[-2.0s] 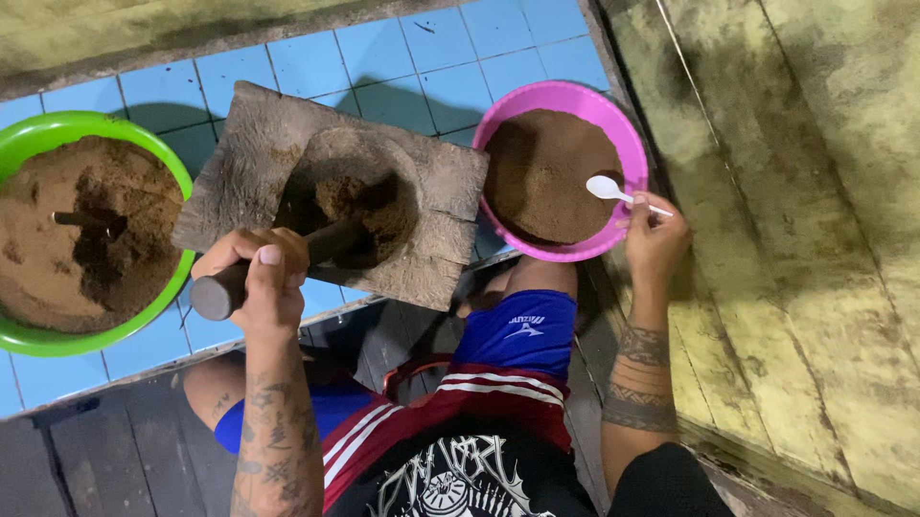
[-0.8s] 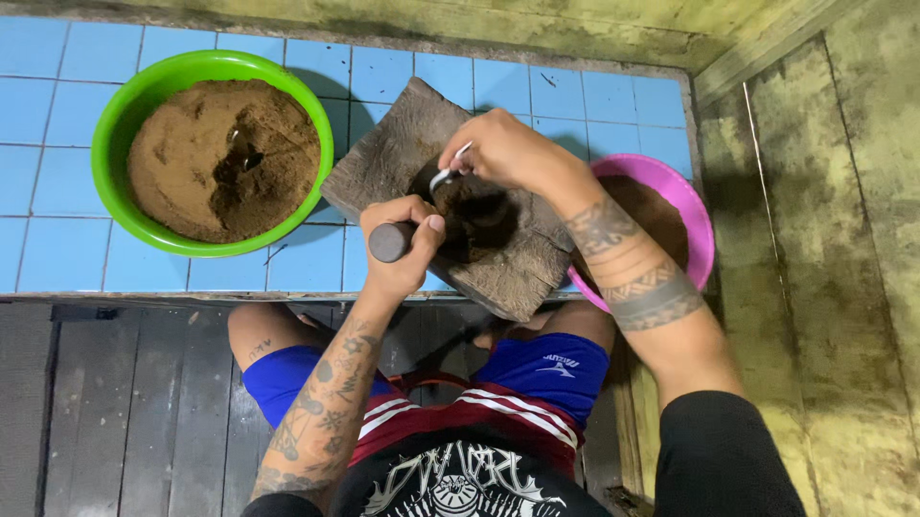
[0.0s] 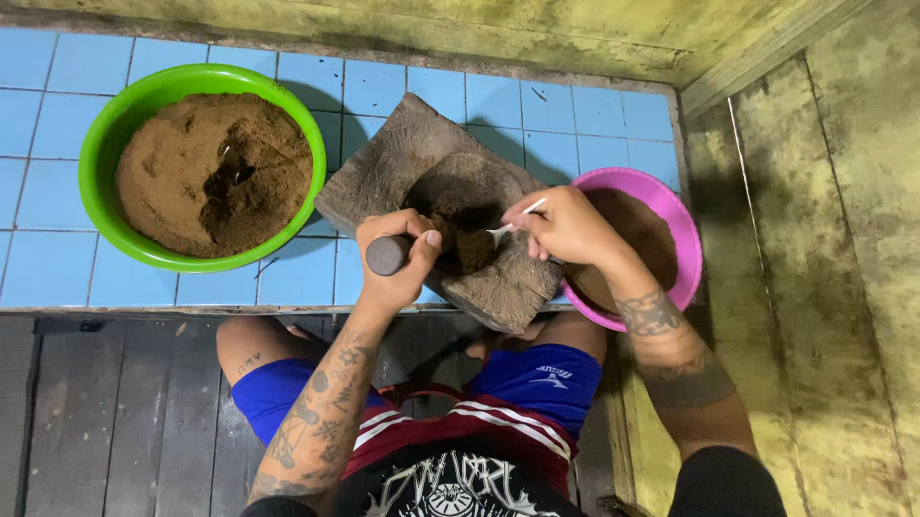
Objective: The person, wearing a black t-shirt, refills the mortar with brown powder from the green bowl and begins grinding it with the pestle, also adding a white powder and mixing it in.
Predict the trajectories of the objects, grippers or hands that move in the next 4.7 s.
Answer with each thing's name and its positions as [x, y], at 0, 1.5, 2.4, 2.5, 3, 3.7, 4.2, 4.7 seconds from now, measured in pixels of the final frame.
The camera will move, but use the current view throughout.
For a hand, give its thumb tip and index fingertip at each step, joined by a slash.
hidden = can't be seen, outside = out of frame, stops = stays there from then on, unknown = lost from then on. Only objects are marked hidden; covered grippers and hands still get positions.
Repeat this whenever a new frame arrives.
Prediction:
dark wooden pestle: [413, 246] [412, 252] [406, 227] [402, 228] [391, 237] [379, 224] [404, 211] [396, 216]
white plastic spoon: [515, 221] [669, 260] [470, 187] [457, 206] [475, 189] [459, 173] [481, 222] [500, 229]
left hand: [435, 227]/[423, 257] [398, 247]/[382, 271] [433, 200]/[415, 238] [424, 203]/[410, 239] [379, 216]/[366, 255] [374, 199]/[368, 237] [414, 180]/[408, 211] [393, 186]/[382, 217]
right hand: [517, 218]/[510, 219] [684, 268]/[679, 258] [494, 201]/[464, 187] [473, 215]/[445, 205] [490, 192]/[464, 195] [468, 177]/[454, 179] [478, 222]/[483, 234] [504, 223]/[499, 232]

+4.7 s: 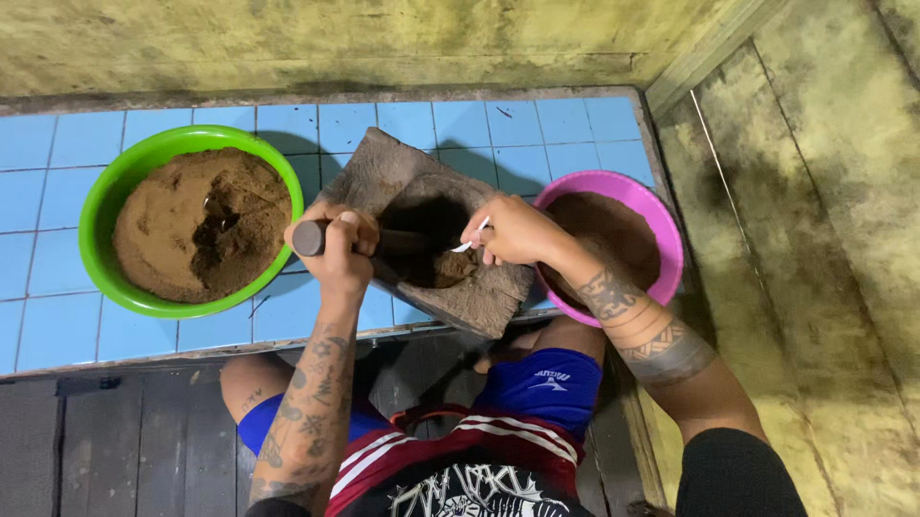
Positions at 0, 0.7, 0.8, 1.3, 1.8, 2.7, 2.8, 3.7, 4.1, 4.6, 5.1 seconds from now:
white plastic spoon: [470, 241] [478, 236] [480, 229] [490, 215] [637, 168] [644, 227] [607, 216] [466, 256] [460, 253] [457, 258] [450, 262]
left hand: [359, 214]/[352, 244] [347, 197]/[347, 227] [346, 196]/[348, 225] [344, 197]/[349, 228] [332, 200]/[327, 222] [338, 198]/[338, 225] [342, 198]/[345, 223] [350, 193]/[360, 224] [348, 191]/[359, 225] [340, 198]/[358, 226] [329, 190]/[346, 216]
right hand: [472, 236]/[470, 245] [491, 223]/[482, 224] [494, 219]/[484, 221] [513, 206]/[500, 204] [670, 165]/[647, 160] [667, 235]/[658, 225] [630, 222]/[619, 212] [471, 255]/[467, 256] [470, 245]/[482, 247] [472, 247]/[469, 258] [468, 253]/[454, 257]

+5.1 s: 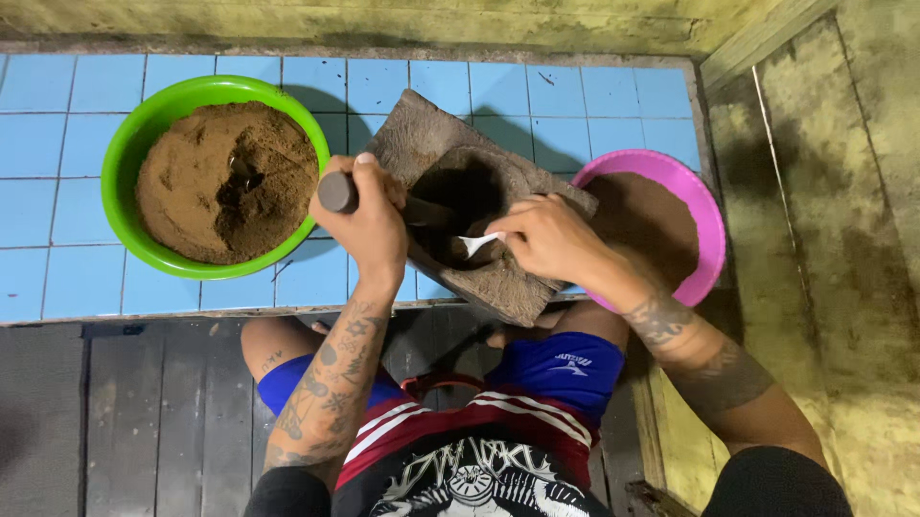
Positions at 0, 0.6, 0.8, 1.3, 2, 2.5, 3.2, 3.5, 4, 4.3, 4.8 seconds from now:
dark wooden pestle: [392, 205] [418, 238] [424, 232] [424, 235] [421, 235] [423, 236] [426, 167] [401, 192] [382, 238] [400, 249] [411, 260]
white plastic spoon: [484, 240] [565, 197] [635, 165] [767, 198] [670, 228] [584, 205] [455, 225] [500, 223] [484, 223] [491, 231] [496, 245]
left hand: [368, 156]/[385, 187] [395, 201]/[412, 238] [397, 204]/[401, 236] [392, 215]/[387, 239] [394, 213]/[392, 242] [414, 212]/[411, 242] [451, 113]/[426, 137] [399, 138]/[388, 157] [357, 194]/[382, 219] [423, 212]/[419, 252] [416, 241]/[404, 282]
right hand: [504, 233]/[488, 235] [603, 205]/[580, 191] [687, 169]/[655, 162] [814, 214]/[792, 200] [691, 239]/[681, 233] [610, 221]/[599, 207] [493, 232]/[460, 226] [532, 230]/[536, 235] [499, 217]/[515, 234] [510, 226]/[534, 245] [506, 225]/[515, 246]

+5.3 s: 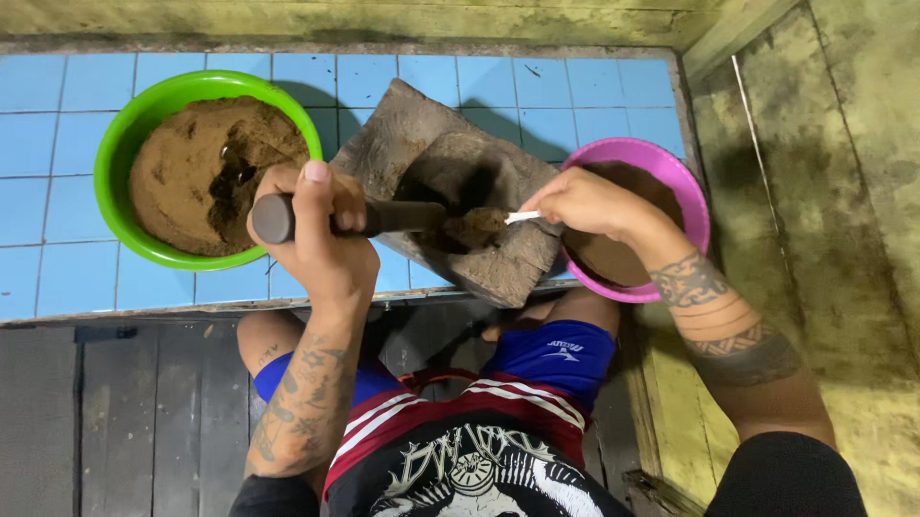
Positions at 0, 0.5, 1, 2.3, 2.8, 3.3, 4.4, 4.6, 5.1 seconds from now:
dark wooden pestle: [362, 218] [390, 195] [392, 197] [388, 202] [398, 179] [367, 186] [387, 209] stops
white plastic spoon: [515, 217] [523, 204] [519, 193] [664, 216] [465, 221] [461, 185] [494, 220] [502, 208] [501, 204]
left hand: [318, 167]/[322, 209] [363, 142]/[369, 175] [370, 151]/[371, 176] [355, 160]/[341, 175] [383, 146]/[386, 183] [338, 159]/[351, 189] [361, 172]/[375, 203] [375, 162]/[385, 194] [373, 164]/[378, 194]
right hand: [544, 213]/[529, 211] [550, 200]/[533, 199] [549, 188]/[529, 188] [682, 236]/[668, 219] [499, 236]/[483, 227] [484, 187]/[484, 193] [516, 211]/[501, 217] [526, 199]/[510, 199] [528, 195]/[510, 199]

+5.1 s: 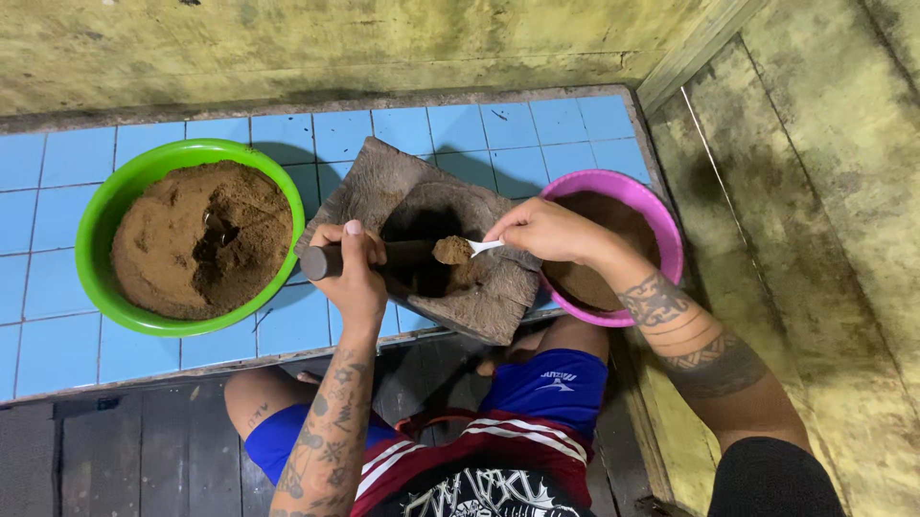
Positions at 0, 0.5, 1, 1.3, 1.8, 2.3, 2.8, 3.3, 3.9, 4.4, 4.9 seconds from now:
dark wooden pestle: [375, 257] [378, 258] [375, 258] [370, 257] [371, 259] [376, 249] [360, 243] [369, 259] [370, 266] [372, 256] [371, 252]
white plastic spoon: [480, 246] [520, 227] [623, 234] [639, 252] [638, 235] [445, 276] [433, 276] [441, 254] [462, 269] [482, 256] [501, 225]
left hand: [353, 220]/[360, 247] [354, 224]/[357, 247] [341, 229]/[336, 251] [337, 234]/[325, 249] [348, 229]/[337, 247] [359, 213]/[361, 245] [335, 220]/[341, 250] [370, 231]/[376, 256] [366, 237]/[374, 265] [351, 215]/[363, 249] [345, 210]/[352, 237]
right hand: [505, 235]/[488, 240] [553, 220]/[534, 221] [657, 237]/[635, 230] [661, 262]/[645, 253] [657, 256]/[643, 239] [468, 289]/[454, 292] [458, 266]/[462, 278] [456, 252]/[463, 260] [481, 256]/[488, 263] [508, 242]/[496, 247] [533, 216]/[515, 219]

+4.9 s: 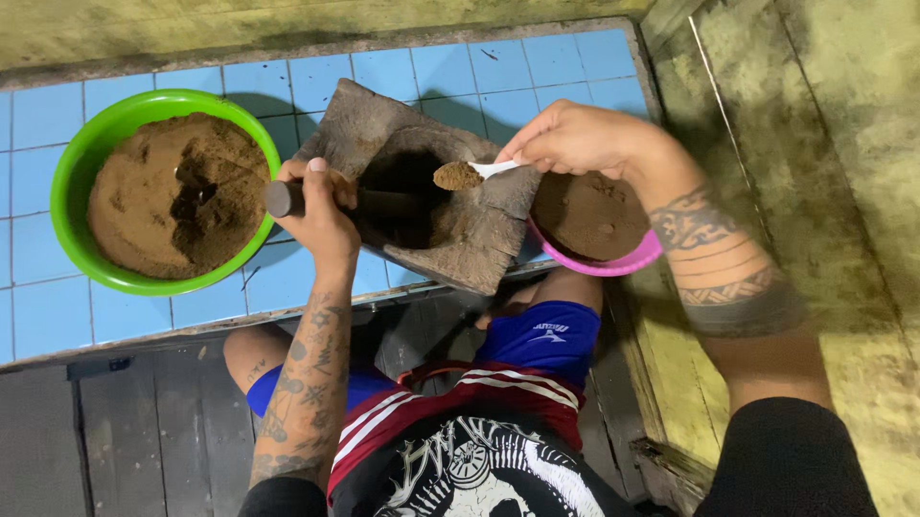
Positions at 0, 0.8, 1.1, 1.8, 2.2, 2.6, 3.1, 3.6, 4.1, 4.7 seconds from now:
dark wooden pestle: [349, 201] [348, 203] [346, 201] [341, 214] [291, 229] [299, 226] [299, 223] [353, 210] stops
white plastic spoon: [486, 169] [642, 172] [633, 185] [423, 223] [429, 175] [437, 220] [450, 221] [472, 163] [604, 141] [624, 167]
left hand: [318, 156]/[329, 186] [306, 173]/[305, 197] [307, 171]/[306, 196] [324, 179]/[336, 209] [264, 210]/[284, 237] [265, 206]/[282, 238] [242, 200]/[255, 238] [314, 172]/[323, 207] [299, 175]/[307, 203] [300, 178]/[299, 198]
right hand: [519, 158]/[501, 163] [677, 185]/[653, 175] [659, 196]/[636, 184] [451, 226]/[447, 230] [458, 181]/[459, 186] [457, 210]/[460, 216] [475, 213]/[456, 218] [505, 162]/[484, 160] [639, 139]/[611, 136] [642, 182]/[627, 166]

